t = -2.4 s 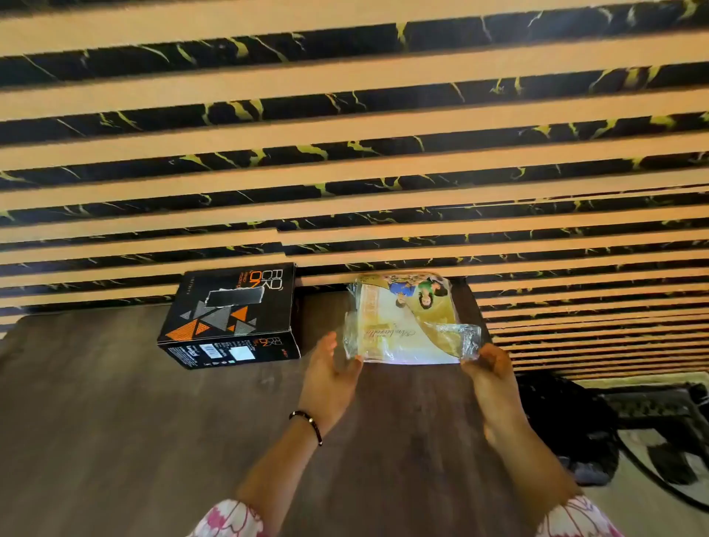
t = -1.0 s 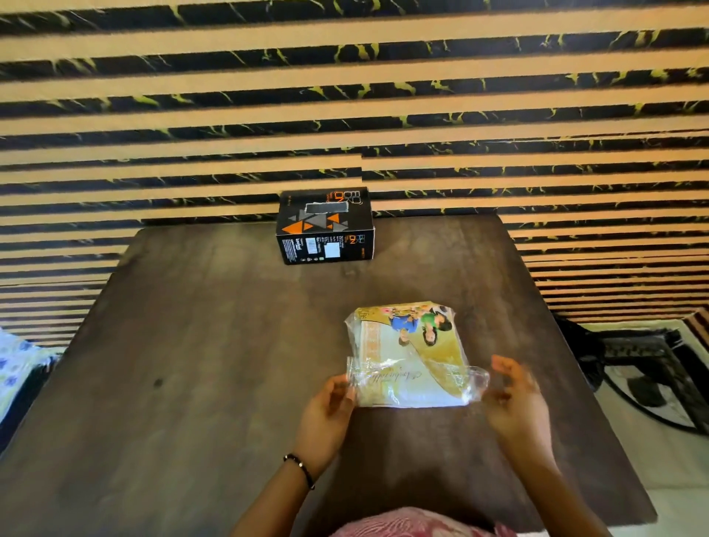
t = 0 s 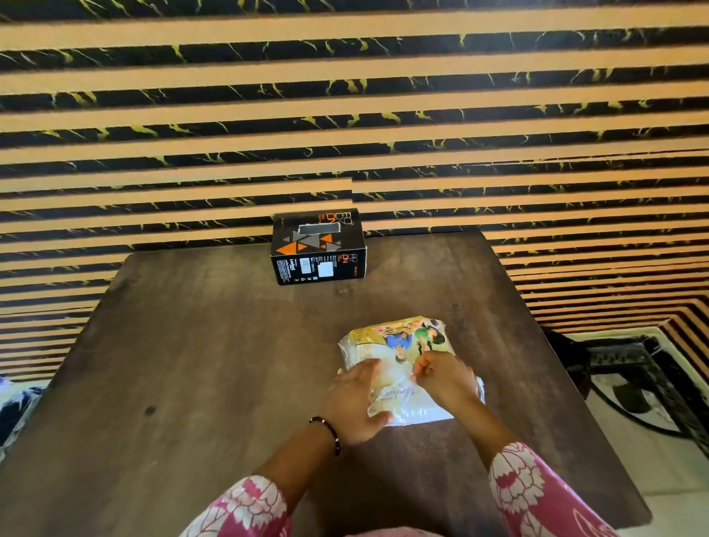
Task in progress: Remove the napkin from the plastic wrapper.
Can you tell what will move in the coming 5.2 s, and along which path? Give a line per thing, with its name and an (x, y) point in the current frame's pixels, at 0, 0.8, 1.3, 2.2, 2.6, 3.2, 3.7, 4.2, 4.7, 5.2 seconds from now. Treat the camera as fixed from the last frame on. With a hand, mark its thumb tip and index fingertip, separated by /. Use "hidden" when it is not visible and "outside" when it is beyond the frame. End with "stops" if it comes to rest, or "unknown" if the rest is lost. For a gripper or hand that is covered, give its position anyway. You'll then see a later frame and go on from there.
clear and yellow plastic wrapper: (401, 360) (411, 352) (408, 350) (413, 337) (431, 338) (411, 364) (422, 376) (422, 376) (418, 384) (406, 392)
stack of white napkins with orange border: (399, 376) (395, 346) (394, 346) (387, 332) (430, 361) (400, 365) (408, 379) (408, 387) (412, 393) (432, 401)
left hand: (392, 411)/(378, 355) (416, 373)/(390, 344) (409, 399)/(407, 386) (435, 361)/(433, 358) (443, 348)/(440, 348) (391, 350)/(371, 324) (395, 366)/(369, 342) (392, 367)/(371, 353) (363, 367)/(360, 378) (362, 349)/(357, 369)
right hand: (417, 371)/(414, 377) (446, 413)/(442, 416) (455, 425)/(433, 424) (441, 400)/(427, 395) (441, 392)/(424, 390) (434, 393)/(426, 390) (442, 397)/(442, 392) (430, 386)/(431, 372) (434, 389)/(437, 373) (470, 407)/(467, 367)

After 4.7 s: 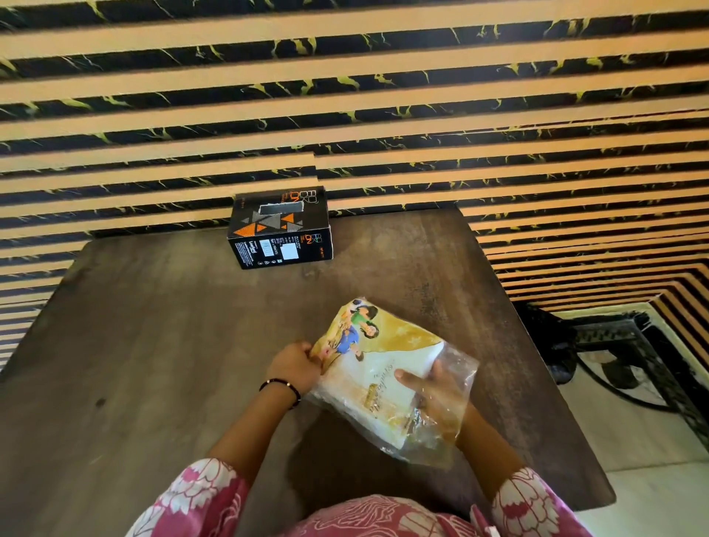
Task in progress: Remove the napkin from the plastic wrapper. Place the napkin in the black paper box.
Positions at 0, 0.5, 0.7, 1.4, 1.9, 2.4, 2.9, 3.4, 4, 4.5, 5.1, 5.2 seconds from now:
clear and yellow plastic wrapper: (379, 368) (363, 375) (349, 378) (334, 378) (331, 370) (327, 383) (208, 401) (165, 391) (125, 407) (84, 410) stops
stack of white napkins with orange border: (383, 376) (401, 384) (406, 382) (479, 367) (479, 349) (486, 347) stops
left hand: (321, 352)/(318, 363) (318, 333)/(312, 354) (309, 345)/(311, 358) (355, 389)/(344, 346) (343, 377)/(322, 345) (305, 385)/(301, 351) (143, 429)/(114, 394) (75, 423)/(47, 396) (148, 345)/(128, 322) (247, 242)/(237, 234) (239, 252)/(228, 242) (238, 245)/(226, 232)
right hand: (395, 373)/(402, 356) (428, 390)/(428, 348) (431, 388)/(430, 350) (508, 385)/(503, 355) (481, 376)/(481, 373) (333, 418)/(344, 392) (169, 439)/(190, 379) (115, 434)/(123, 373) (243, 336)/(213, 326) (325, 245)/(342, 240) (312, 248)/(311, 238) (308, 242)/(309, 233)

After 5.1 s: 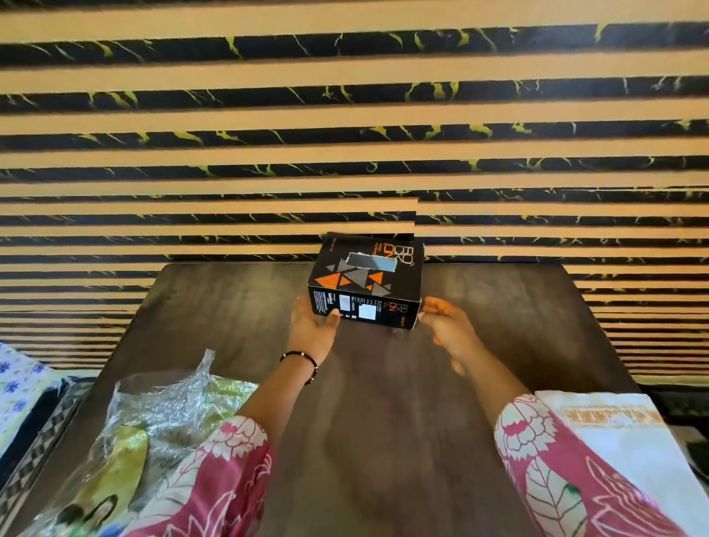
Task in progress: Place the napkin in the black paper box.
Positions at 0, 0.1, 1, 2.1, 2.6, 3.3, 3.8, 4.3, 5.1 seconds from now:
black paper box with orange triangles: (367, 280) (368, 280) (388, 422) (382, 478) (382, 478) (384, 477) (380, 473) (379, 476) (392, 487)
left hand: (336, 311)/(322, 296) (335, 301)/(320, 283) (320, 438)/(310, 406) (422, 466)/(387, 397) (422, 468)/(387, 397) (425, 462)/(396, 397) (423, 464)/(393, 397) (422, 472)/(394, 398) outside/(431, 419)
right hand: (419, 315)/(414, 301) (416, 309)/(413, 295) (492, 437)/(484, 424) (461, 475)/(456, 447) (463, 409)/(445, 385) (487, 390)/(487, 415) (484, 518)/(471, 466) (490, 498)/(485, 464) outside

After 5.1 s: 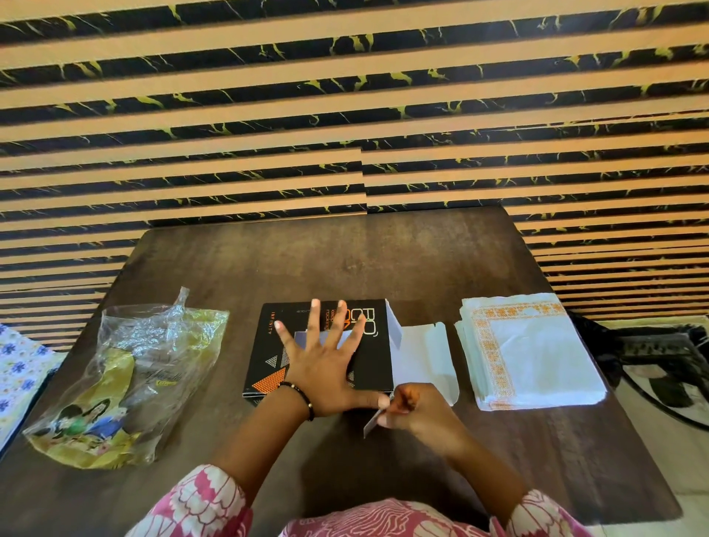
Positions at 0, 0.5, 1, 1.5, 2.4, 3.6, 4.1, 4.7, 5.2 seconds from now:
stack of white napkins with orange border: (528, 351) (528, 351) (528, 351) (528, 351) (528, 351) (514, 312) (500, 334) (481, 364) (465, 360)
left hand: (389, 395)/(361, 310) (388, 404)/(362, 312) (387, 400)/(363, 312) (388, 401)/(363, 313) (374, 358)/(363, 313) (463, 319)/(524, 345) unknown
right hand: (376, 418)/(386, 416) (385, 340)/(377, 333) (379, 310)/(369, 294) (371, 321)/(365, 295) (401, 372)/(395, 359) (559, 336)/(541, 305) unknown

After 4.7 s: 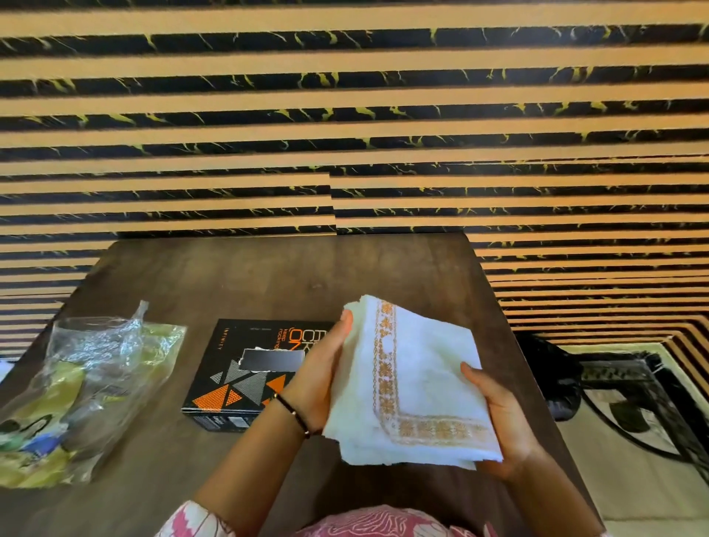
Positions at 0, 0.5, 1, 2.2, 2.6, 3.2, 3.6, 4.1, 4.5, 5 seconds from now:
stack of white napkins with orange border: (412, 385) (393, 382) (394, 380) hidden (408, 400) (396, 356) (391, 372) (387, 392) (385, 370) (384, 367)
left hand: (353, 311)/(392, 329) (358, 369)/(364, 329) (342, 329)/(371, 325) (324, 346)/(311, 316) (324, 347)/(311, 317) (323, 348)/(311, 319) (323, 347)/(310, 318) (323, 347)/(311, 318) (344, 385)/(319, 324) (341, 392)/(330, 329)
right hand: (452, 371)/(423, 372) (434, 395)/(411, 360) (446, 385)/(411, 365) unknown

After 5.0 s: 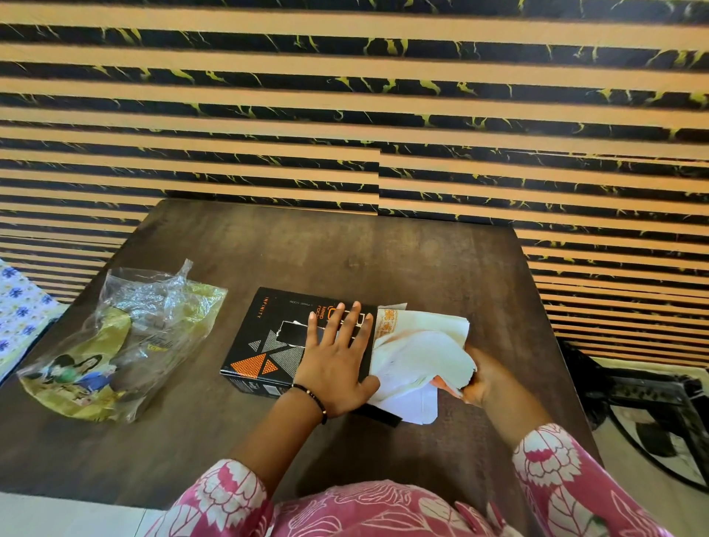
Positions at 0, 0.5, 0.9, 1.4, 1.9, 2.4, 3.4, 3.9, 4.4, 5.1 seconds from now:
stack of white napkins with orange border: (419, 354) (421, 368) (421, 359) (414, 365) (413, 361) (406, 369) (390, 358) (380, 355) (289, 341) (274, 335)
left hand: (375, 373)/(369, 309) (378, 369)/(389, 325) (390, 361)/(386, 359) (379, 356)/(374, 312) (378, 364)/(374, 308) (380, 364)/(373, 308) (382, 362)/(375, 309) (386, 365)/(371, 313) (367, 353)/(363, 312) (344, 359)/(347, 315)
right hand: (446, 348)/(435, 350) (440, 369)/(440, 344) (440, 361)/(439, 345) (436, 367)/(441, 343) (436, 356)/(439, 342) (428, 363)/(436, 350) (417, 379)/(412, 369) (408, 383)/(393, 375) (380, 385)/(363, 367) (367, 366)/(342, 387)

